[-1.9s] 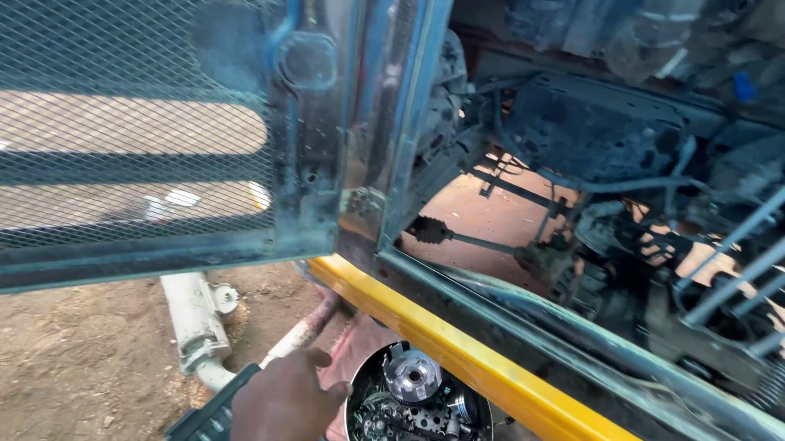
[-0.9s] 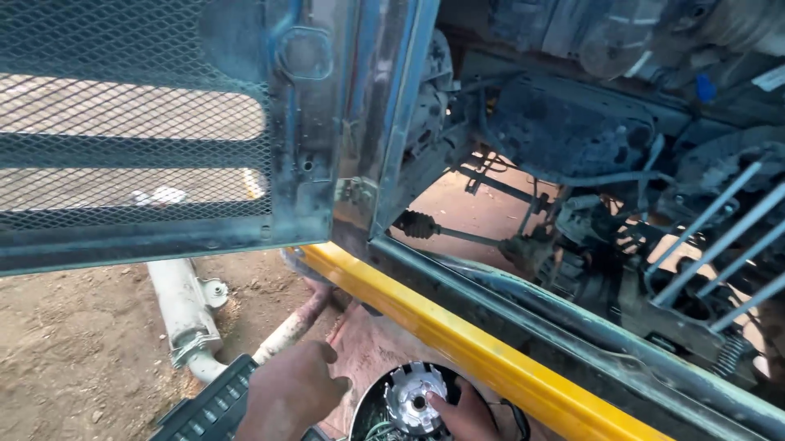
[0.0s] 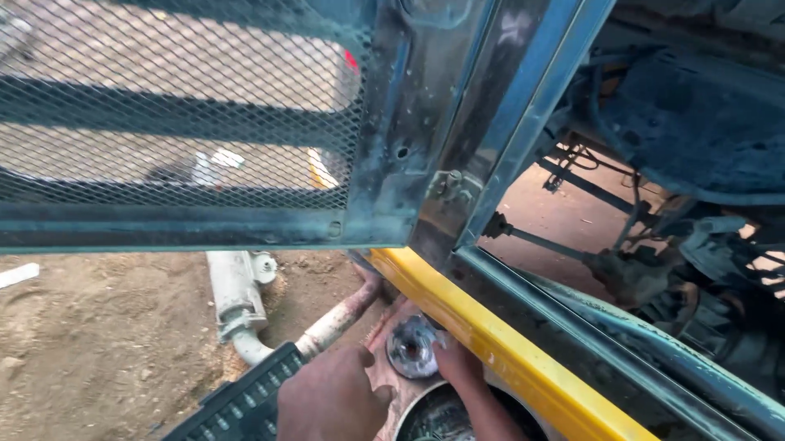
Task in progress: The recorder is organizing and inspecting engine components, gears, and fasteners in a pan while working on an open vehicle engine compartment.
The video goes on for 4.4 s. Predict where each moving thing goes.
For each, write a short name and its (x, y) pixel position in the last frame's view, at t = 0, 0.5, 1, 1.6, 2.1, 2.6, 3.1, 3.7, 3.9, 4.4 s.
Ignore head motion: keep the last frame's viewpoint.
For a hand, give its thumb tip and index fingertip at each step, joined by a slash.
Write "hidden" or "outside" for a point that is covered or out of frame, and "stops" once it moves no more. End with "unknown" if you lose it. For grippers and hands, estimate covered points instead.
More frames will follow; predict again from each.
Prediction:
thin black rings: hidden hidden hidden hidden hidden outside (497, 426) (468, 357) (466, 376) (466, 376)
left hand: (388, 394)/(364, 363) (404, 409)/(381, 372) (402, 380)/(382, 354) (416, 401)/(394, 370) (429, 410)/(404, 367) (428, 412)/(404, 375) (404, 439)/(382, 385) (399, 424)/(378, 380) (403, 434)/(385, 384) outside/(392, 417)
right hand: (434, 347)/(447, 335) outside (364, 384)/(366, 363) outside outside outside (520, 423)/(517, 420) (480, 341)/(496, 321) (496, 358)/(506, 340) outside

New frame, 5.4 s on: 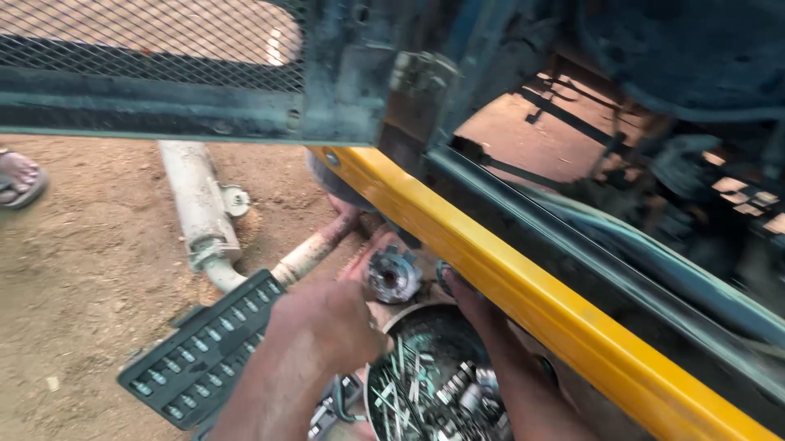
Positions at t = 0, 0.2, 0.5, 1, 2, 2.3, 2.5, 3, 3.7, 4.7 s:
round silver piston: (487, 379) (487, 379) (487, 379) (482, 378) (431, 356) (380, 337) (361, 305) hidden hidden hidden
left hand: (380, 346)/(369, 312) (374, 338)/(359, 308) (378, 337)/(368, 300) (390, 346)/(378, 300) (382, 342)/(363, 310) (368, 328)/(348, 285) (350, 310)/(332, 272) (351, 296)/(329, 262) (361, 296)/(338, 259) (359, 289)/(338, 281)
right hand: (445, 275)/(463, 253) (439, 276)/(462, 244) (459, 318)/(461, 309) (485, 390)/(483, 370) (422, 380)/(435, 332) (367, 356)/(383, 314) (355, 316)/(371, 282) (382, 275)/(395, 241) (324, 327)/(328, 301) (325, 311)/(341, 301)

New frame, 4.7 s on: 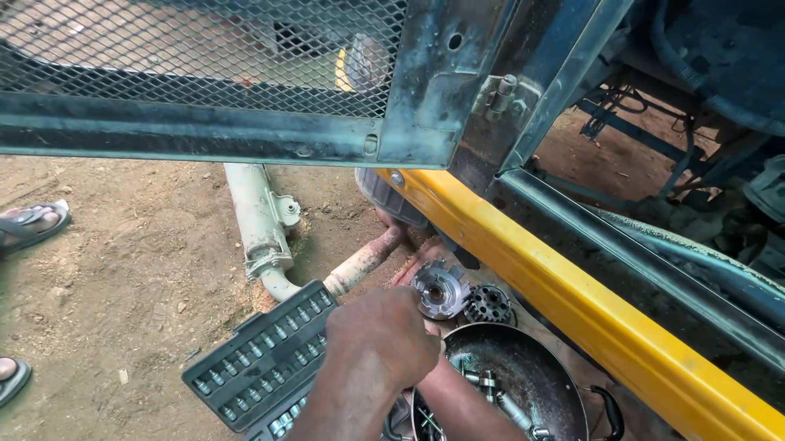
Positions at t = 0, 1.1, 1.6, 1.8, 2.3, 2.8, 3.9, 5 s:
black chain guide strip: hidden hidden outside (458, 407) (499, 344) (522, 310) (536, 326) (536, 326)
lobed steel camshaft: (488, 385) (488, 385) (488, 385) (488, 385) (488, 385) (488, 385) (519, 379) (529, 319)
left hand: (436, 341)/(409, 327) (449, 375)/(435, 343) (448, 373)/(430, 342) (451, 372)/(435, 339) (450, 362)/(430, 338) (443, 380)/(425, 363) (444, 383)/(435, 353) (440, 369)/(432, 347)
right hand: (380, 343)/(395, 332) outside/(532, 433) outside outside/(470, 440) (520, 311)/(527, 299) (542, 322)/(544, 310) (506, 397)/(519, 381) (514, 324)/(511, 308)

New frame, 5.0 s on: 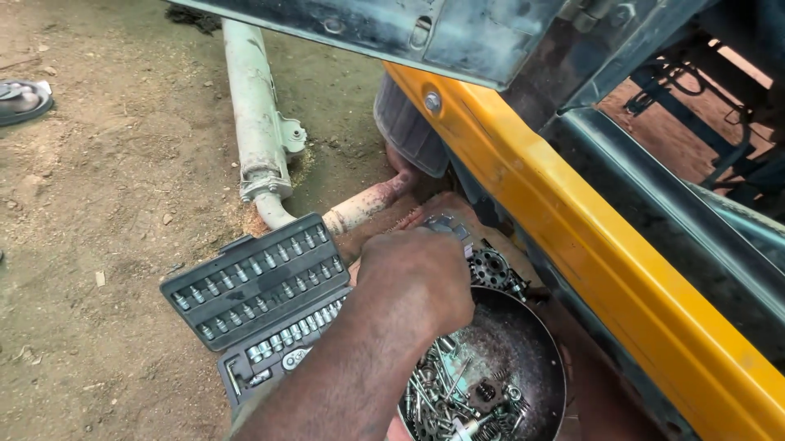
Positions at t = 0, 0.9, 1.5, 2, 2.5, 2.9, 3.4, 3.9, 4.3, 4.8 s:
small steel ring gear: hidden hidden (454, 439) (454, 439) (454, 439) (453, 440) (453, 440) (472, 425) (484, 396) (517, 425)
left hand: (442, 305)/(436, 286) (458, 324)/(441, 287) (449, 327)/(428, 291) (445, 327)/(430, 291) (448, 329)/(434, 292) (452, 329)/(438, 291) (450, 330)/(438, 293) (460, 333)/(443, 298) (462, 334)/(445, 298) (455, 333)/(439, 299)
right hand: (508, 296)/(508, 282) (420, 437)/(442, 401) (497, 383)/(486, 365) (454, 420)/(454, 394) outside/(449, 430) outside outside/(454, 430) outside/(459, 418) (477, 404)/(472, 376) (418, 438)/(413, 399)

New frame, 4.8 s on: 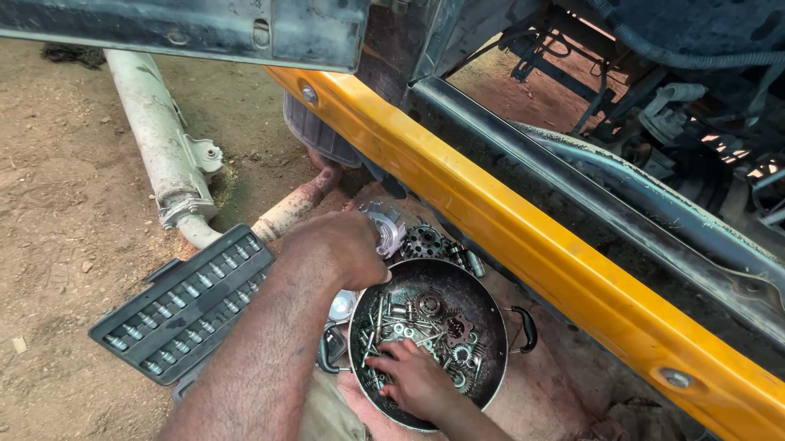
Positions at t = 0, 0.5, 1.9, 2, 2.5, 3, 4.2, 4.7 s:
white plastic gear on a shaft: hidden hidden hidden (408, 383) (390, 374) (389, 425) stops
small steel ring gear: (462, 354) (462, 354) (462, 354) (462, 354) (462, 354) hidden (436, 361) (427, 382)
left hand: (371, 281)/(359, 260) (376, 285)/(362, 261) (391, 291)/(378, 252) (392, 291)/(377, 252) (392, 291)/(379, 248) (391, 291)/(378, 249) (384, 297)/(376, 258) (376, 303)/(367, 278)
right hand: (380, 388)/(370, 358) (438, 366)/(428, 354) (424, 414)/(430, 375) (406, 418)/(403, 381) (391, 402)/(398, 373) (468, 378)/(462, 366) (452, 366)/(434, 346) (435, 374)/(422, 366)

